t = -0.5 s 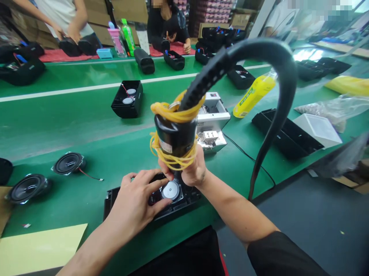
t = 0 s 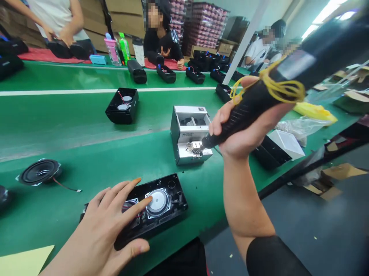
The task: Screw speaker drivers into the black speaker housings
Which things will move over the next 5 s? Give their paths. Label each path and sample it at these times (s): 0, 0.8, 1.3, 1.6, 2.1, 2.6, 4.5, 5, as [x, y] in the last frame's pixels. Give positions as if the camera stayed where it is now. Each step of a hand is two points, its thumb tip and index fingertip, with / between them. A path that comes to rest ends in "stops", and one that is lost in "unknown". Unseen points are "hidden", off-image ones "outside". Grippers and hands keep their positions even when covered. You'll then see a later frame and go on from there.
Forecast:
black electric screwdriver with yellow bands: [277, 86] [251, 112] [139, 147] [136, 145] [134, 146] [128, 155] hidden [126, 140]
left hand: [143, 232]/[151, 198] [141, 230]/[155, 206] [143, 235]/[155, 207] [143, 238]/[155, 206] [142, 236]/[154, 206] [141, 236]/[154, 207] [132, 221]/[135, 200] [134, 222]/[137, 200]
right hand: [289, 96]/[241, 86] [298, 102]/[230, 89] [135, 141]/[122, 121] [138, 152]/[123, 135] [145, 152]/[119, 140] [132, 176]/[116, 162] unknown

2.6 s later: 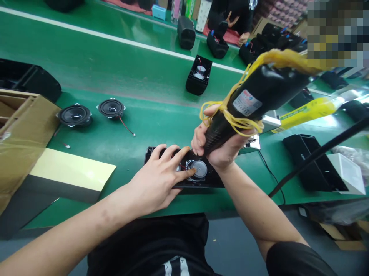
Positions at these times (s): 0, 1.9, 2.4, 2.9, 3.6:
black electric screwdriver with yellow bands: [242, 109] hidden [246, 93] [232, 100] [216, 106]
left hand: [179, 188]/[195, 172] [172, 174]/[177, 160] [176, 176]/[179, 160] [176, 175]/[178, 160] [172, 172]/[178, 160]

